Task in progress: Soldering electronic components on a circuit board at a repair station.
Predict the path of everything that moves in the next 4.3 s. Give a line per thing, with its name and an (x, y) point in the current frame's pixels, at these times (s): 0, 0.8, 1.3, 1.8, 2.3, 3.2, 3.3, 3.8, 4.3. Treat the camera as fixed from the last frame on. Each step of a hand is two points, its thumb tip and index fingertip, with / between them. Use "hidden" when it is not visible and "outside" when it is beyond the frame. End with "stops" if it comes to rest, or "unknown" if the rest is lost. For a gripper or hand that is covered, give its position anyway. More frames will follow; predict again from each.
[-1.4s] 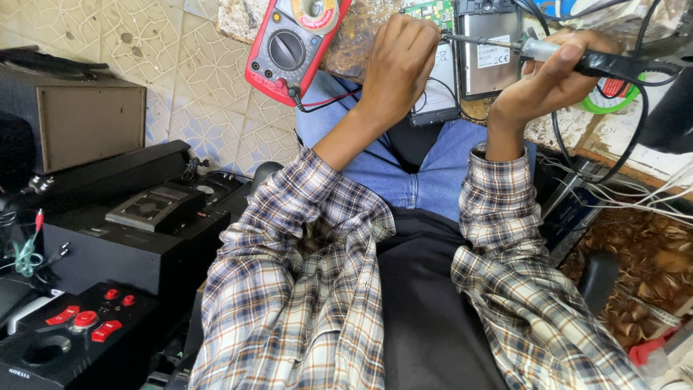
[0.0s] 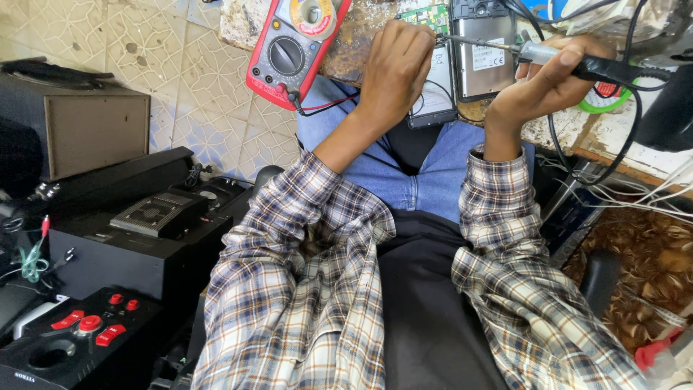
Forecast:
right hand: (576, 55)/(556, 56) (577, 58)/(557, 53) (577, 56)/(556, 51) (571, 51)/(554, 50) (570, 52)/(554, 49) (562, 42)/(560, 37) (561, 43)/(561, 35) (572, 48)/(555, 51) (570, 49)/(555, 53)

